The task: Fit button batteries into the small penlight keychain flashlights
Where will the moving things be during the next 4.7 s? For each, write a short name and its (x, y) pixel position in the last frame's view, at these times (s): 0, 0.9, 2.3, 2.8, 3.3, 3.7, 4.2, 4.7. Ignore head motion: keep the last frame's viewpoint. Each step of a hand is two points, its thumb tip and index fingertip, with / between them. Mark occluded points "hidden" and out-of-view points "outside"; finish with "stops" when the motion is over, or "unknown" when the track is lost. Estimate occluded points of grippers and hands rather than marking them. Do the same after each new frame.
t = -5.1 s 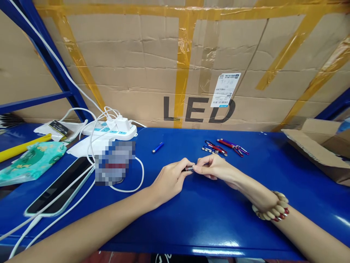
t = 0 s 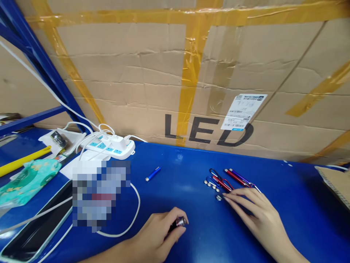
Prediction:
black penlight flashlight: (176, 224) (195, 230) (197, 238) (195, 235) (194, 238) (193, 237) (195, 237) (195, 242)
silver flashlight end cap: hidden (203, 230) hidden hidden hidden (202, 240) (201, 239) (204, 247)
left hand: (182, 226)/(186, 227) (196, 231)/(202, 234) (199, 234)/(199, 236) (198, 233)/(197, 233) (200, 238)/(199, 244) (200, 236)/(199, 245) (195, 234)/(194, 249) (199, 241)/(202, 242)
right hand: (231, 202)/(224, 198) (201, 226)/(202, 231) unknown

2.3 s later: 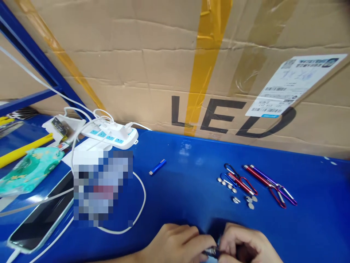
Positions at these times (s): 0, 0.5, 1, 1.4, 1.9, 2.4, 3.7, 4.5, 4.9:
black penlight flashlight: (208, 252) (206, 249) (204, 252) (204, 252) (206, 250) (205, 257) (210, 259) (211, 260) (210, 262)
left hand: (212, 253)/(210, 246) (211, 252)/(207, 242) (214, 258)/(210, 258) (213, 256)/(210, 260) (206, 248)/outside (212, 261)/(215, 257) (207, 256)/(215, 257) (205, 259)/(220, 253) (207, 257)/(212, 259)

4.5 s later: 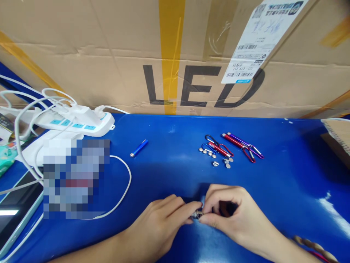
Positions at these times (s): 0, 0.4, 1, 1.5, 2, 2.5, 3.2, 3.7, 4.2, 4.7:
black penlight flashlight: (194, 216) (192, 218) (190, 211) (190, 217) (191, 216) (193, 215) (185, 207) (191, 220) (191, 216) (186, 211)
silver flashlight end cap: (200, 215) (197, 217) (196, 211) (197, 216) (196, 215) (196, 215) (194, 206) (197, 220) (196, 216) (193, 211)
left hand: (188, 217)/(201, 208) (189, 214)/(195, 215) (188, 211)/(195, 208) (191, 216)/(195, 219) (187, 212)/(195, 216) (185, 213)/(195, 214) (183, 207)/(195, 206) (189, 216)/(192, 227) (190, 215)/(197, 213) (187, 209)/(195, 208)
right hand: (194, 214)/(202, 219) (189, 218)/(200, 222) (208, 213)/(201, 211) (211, 214)/(202, 220) (193, 213)/(197, 218) (193, 211)/(199, 220) (206, 206)/(197, 206) (197, 213)/(199, 221) (194, 212)/(199, 221) (209, 211)/(197, 207)

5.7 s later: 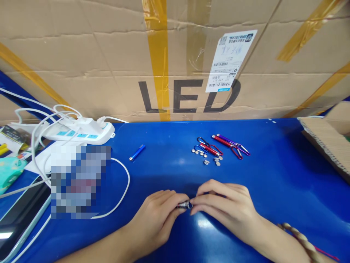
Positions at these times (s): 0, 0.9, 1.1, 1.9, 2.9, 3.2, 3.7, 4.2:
black penlight flashlight: (182, 205) (184, 204) (184, 209) (186, 206) (171, 195) (171, 194) (177, 204) (164, 193)
silver flashlight end cap: (189, 205) (191, 204) (193, 210) (190, 206) (184, 192) (184, 191) (187, 203) (169, 187)
left hand: (183, 204)/(191, 205) (181, 204)/(192, 204) (180, 207)/(186, 218) (179, 205)/(187, 217) (178, 195)/(182, 193) (180, 194)/(182, 187) (183, 208)/(185, 210) (173, 193)/(170, 201)
right hand: (197, 204)/(192, 206) (190, 205)/(194, 204) (194, 208)/(194, 214) (192, 202)/(197, 221) (190, 200)/(192, 203) (204, 168)/(201, 165) (201, 141)/(203, 143) (198, 145)/(199, 147)

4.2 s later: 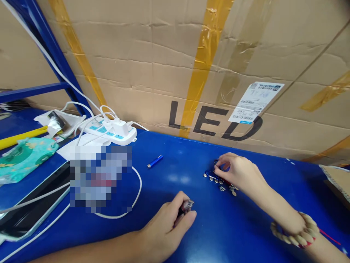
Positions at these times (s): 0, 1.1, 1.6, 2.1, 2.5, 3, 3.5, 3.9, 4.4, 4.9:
black penlight flashlight: (184, 209) (174, 193) (175, 196) (177, 198) (178, 196) (184, 204) (185, 198) (185, 206) (185, 202) (214, 176)
silver flashlight end cap: (190, 204) (178, 186) (179, 188) (181, 192) (182, 189) (191, 202) (190, 196) (197, 206) (198, 201) hidden
black carabiner clip: (217, 164) (190, 200) (189, 196) (191, 199) (192, 194) (198, 195) (197, 193) (208, 208) (210, 201) hidden
left hand: (194, 211)/(189, 219) (185, 192)/(177, 200) (186, 192)/(180, 204) (187, 194)/(180, 207) (189, 196)/(184, 202) (192, 204)/(187, 221) (190, 197)/(188, 216) (195, 208)/(193, 212) (190, 201)/(188, 191) (184, 202)/(187, 187)
right hand: (217, 168)/(217, 170) (190, 206)/(187, 210) (192, 202)/(182, 190) (194, 205)/(185, 196) (196, 199)/(186, 195) (201, 200)/(192, 188) (199, 201)/(189, 187) (195, 210)/(184, 186) (201, 207)/(190, 196) (228, 175)/(223, 175)

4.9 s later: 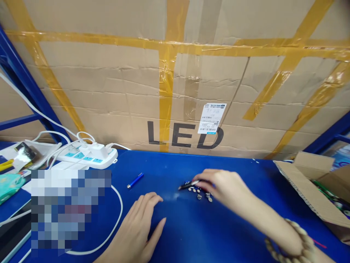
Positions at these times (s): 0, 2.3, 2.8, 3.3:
black penlight flashlight: (187, 186) (211, 173) stops
blue penlight flashlight: (135, 180) (135, 180) (150, 195) (173, 218)
left hand: (160, 217)/(162, 202) (151, 186)/(156, 174) (150, 202)/(155, 189) (169, 226)/(174, 211)
right hand: (198, 183)/(195, 183) (204, 184)/(206, 179) unknown

